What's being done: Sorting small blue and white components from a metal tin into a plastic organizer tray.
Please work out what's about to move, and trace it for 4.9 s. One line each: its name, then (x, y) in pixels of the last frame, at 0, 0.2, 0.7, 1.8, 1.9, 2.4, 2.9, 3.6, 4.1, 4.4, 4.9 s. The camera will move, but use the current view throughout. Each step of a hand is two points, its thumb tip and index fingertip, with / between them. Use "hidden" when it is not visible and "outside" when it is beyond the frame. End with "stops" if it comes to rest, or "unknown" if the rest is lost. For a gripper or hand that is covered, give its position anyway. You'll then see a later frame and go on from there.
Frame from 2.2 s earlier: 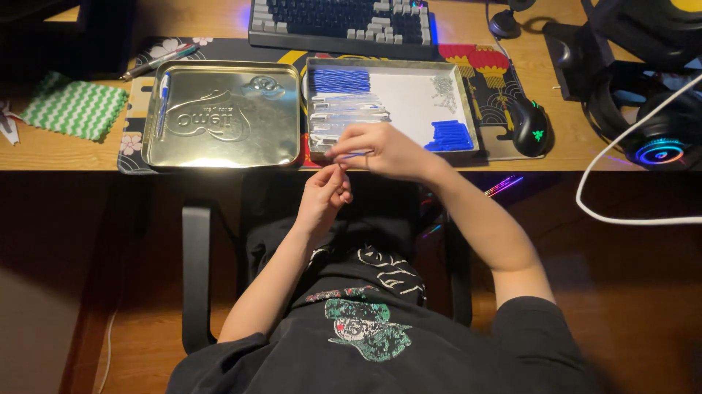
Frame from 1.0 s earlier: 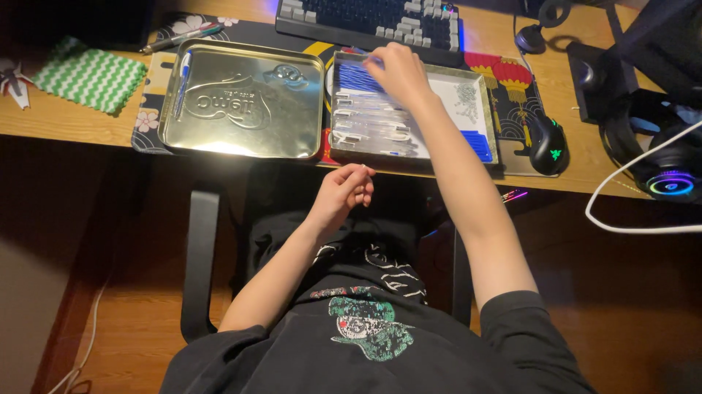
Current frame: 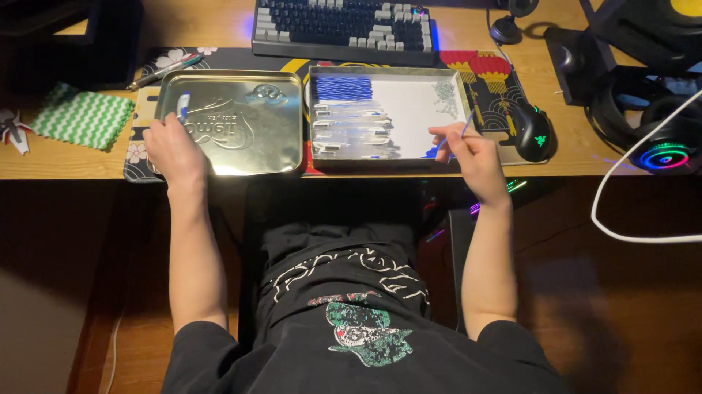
clear pen barrel with white clip: (181, 113) (207, 94) (360, 167) (349, 183) (349, 183) (354, 187) (361, 191) (367, 188) (376, 192) stops
thin blue ink refill: (461, 136) (480, 141) (423, 178) (394, 204) (394, 204) (399, 183) (419, 168) (399, 176) (414, 176) (432, 137) (443, 83)
blue pen plunger: (183, 112) (226, 122) (372, 158) (330, 154) (330, 154) (343, 164) (359, 170) (374, 181) (383, 181) (402, 142) (431, 141)
left hand: (178, 126)/(175, 125) (207, 136)/(194, 96) (351, 181)/(350, 168) (352, 178)/(346, 174) (351, 179)/(344, 174) (362, 185)/(358, 174) (366, 192)/(362, 181) (374, 197)/(369, 185) (378, 199)/(380, 192) (380, 207)/(383, 202) (377, 206)/(380, 201)
right hand: (447, 132)/(430, 142) (471, 136)/(446, 142) (392, 166)/(381, 165) (364, 186)/(351, 181) (363, 186)/(350, 181) (369, 183)/(363, 177) (404, 170)/(384, 164) (369, 184)/(369, 175) (379, 179)/(378, 173) (405, 133)/(405, 128) (433, 101)/(434, 100)

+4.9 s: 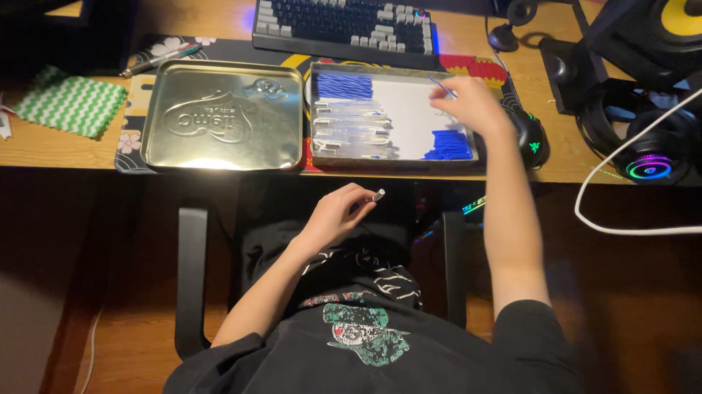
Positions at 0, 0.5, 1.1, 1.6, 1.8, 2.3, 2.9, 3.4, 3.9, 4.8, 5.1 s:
clear pen barrel with white clip: (375, 197) (378, 200) (364, 188) (378, 166) (376, 156) (424, 106) (348, 108) (333, 106) (347, 104) (346, 105) hidden
thin blue ink refill: (442, 86) (451, 127) (403, 179) (430, 129) (406, 138) (457, 70) (358, 96) (360, 87) hidden hidden hidden
thin blue ink refill: hidden hidden hidden (362, 174) (366, 177) (387, 182) (386, 179) (344, 150) (350, 146) (344, 154) (336, 99)
blue pen plunger: (430, 144) (449, 145) hidden hidden hidden hidden hidden hidden hidden hidden hidden
left hand: (373, 206)/(376, 202) (376, 209)/(378, 204) (354, 186)/(346, 173) (360, 186)/(369, 178) (367, 191)/(378, 183) (378, 202)/(387, 201) (375, 201)/(385, 201) (346, 178)/(361, 178) (349, 177)/(360, 178) (347, 177)/(361, 176) (339, 173)/(346, 158)
right hand: (432, 104)/(433, 103) (446, 148)/(448, 146) (392, 194)/(382, 185) (406, 155)/(403, 141) (375, 160)/(373, 147) (431, 69)/(418, 64) (347, 110)/(349, 107) (343, 97)/(345, 111) (377, 97)/(375, 96) (350, 147)/(343, 144) (334, 109)/(332, 108)

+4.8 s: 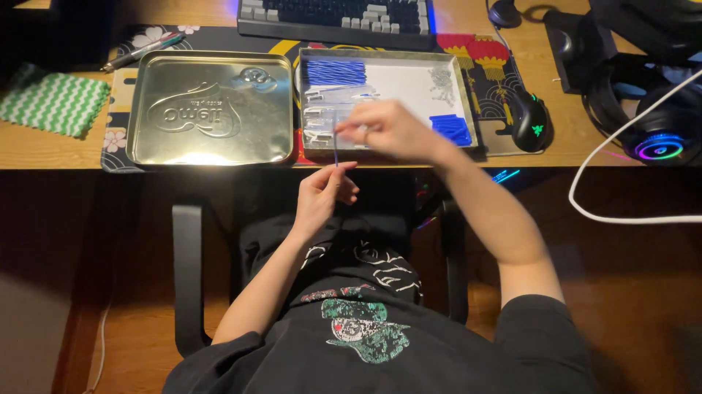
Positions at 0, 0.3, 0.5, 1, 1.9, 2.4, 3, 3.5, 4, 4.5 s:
thin blue ink refill: (336, 144) (325, 86) (343, 62) (319, 53) hidden hidden hidden hidden hidden hidden
left hand: (340, 168)/(355, 166) (332, 164)/(339, 148) (332, 164)/(347, 158) (328, 162)/(344, 165) (332, 163)/(351, 170) (332, 165)/(350, 174) (366, 190)/(350, 141) (359, 162)/(366, 122) (421, 225)/(408, 166) (323, 175)/(332, 141)
right hand: (341, 137)/(334, 134) (322, 97)/(321, 97) (350, 63)/(350, 72) (321, 62)/(326, 56) (332, 62)/(332, 61) (368, 38)/(364, 41) (346, 202)/(329, 173) (386, 170)/(360, 118) (345, 214)/(322, 173) (333, 238)/(318, 225)

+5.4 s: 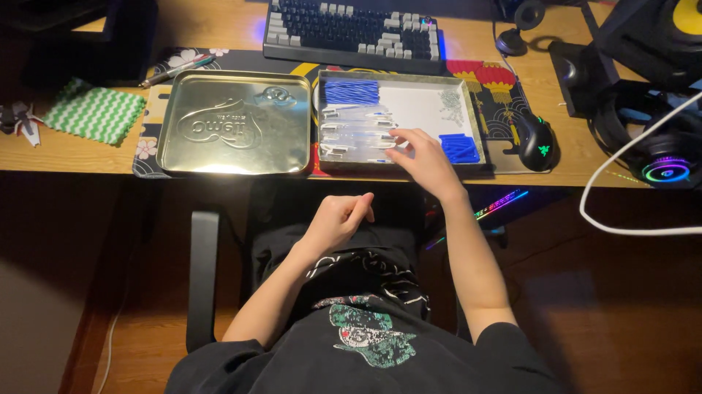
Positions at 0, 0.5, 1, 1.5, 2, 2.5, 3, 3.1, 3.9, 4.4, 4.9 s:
clear pen barrel with white clip: (373, 141) (376, 140) (380, 191) (379, 192) (382, 198) (374, 184) (369, 178) (369, 173) stops
left hand: (370, 198)/(369, 220) (371, 198)/(372, 218) (376, 204)/(388, 206) (379, 207)/(383, 204) (380, 210)/(383, 208) (369, 198)/(372, 186) (365, 191)/(368, 177) (364, 189)/(366, 175) (363, 187)/(365, 175) stops
right hand: (389, 153)/(388, 133) (392, 140)/(391, 130) (389, 182)/(382, 173) (448, 106)/(451, 117) (434, 108)/(438, 110) (408, 125)/(406, 117) (381, 167)/(378, 166) (382, 162)/(380, 160) (379, 162)/(377, 162) (369, 104)/(370, 112) (358, 93)/(362, 93)

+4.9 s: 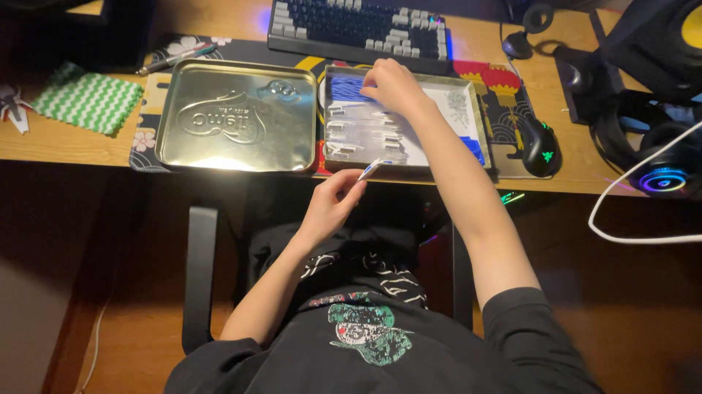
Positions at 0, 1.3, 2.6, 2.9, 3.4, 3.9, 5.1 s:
clear pen barrel with white clip: (369, 171) (360, 173) (360, 189) (360, 188) (355, 184) (353, 178) (362, 181)
thin blue ink refill: (362, 85) (428, 123) (406, 162) (406, 165) (365, 177) hidden hidden
left hand: (363, 185)/(368, 177) (358, 190)/(362, 157) (368, 193)/(372, 180) (367, 192)/(371, 178) (362, 186)/(365, 177) (355, 179)/(361, 169) (365, 183)/(370, 175)
right hand: (363, 90)/(366, 90) (414, 124)/(413, 114) (419, 155)/(436, 135) (417, 161)/(434, 142) (414, 147)/(410, 135) (447, 119)/(444, 123) (475, 152)/(469, 148)

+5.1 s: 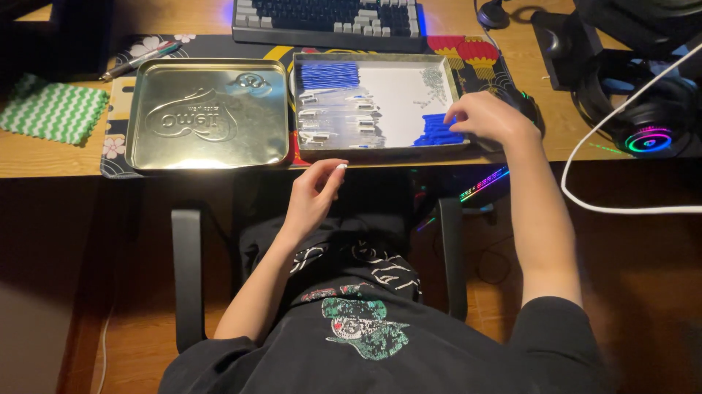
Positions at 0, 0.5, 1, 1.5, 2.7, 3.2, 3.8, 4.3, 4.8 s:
clear pen barrel with white clip: (339, 170) (339, 170) (342, 177) (346, 178) (344, 195) (350, 198) (364, 198) (288, 161) (248, 132)
blue pen plunger: hidden (447, 133) (419, 115) (367, 167) (369, 189) (361, 195) (375, 192) (288, 134) (254, 111)
left hand: (342, 171)/(347, 162) (342, 171)/(347, 162) (349, 179)/(351, 166) (349, 179)/(354, 169) (361, 195)/(362, 185) (360, 200)/(364, 192) (371, 204)/(374, 188) (294, 151)/(294, 138) (257, 141)/(253, 119)
right hand: (453, 129)/(449, 126) (450, 139)/(450, 136) (412, 131)/(413, 115) (365, 169)/(364, 162) (364, 197)/(361, 143) (354, 219)/(345, 146) (408, 206)/(382, 132) (445, 177)/(426, 123) (432, 177)/(422, 126)

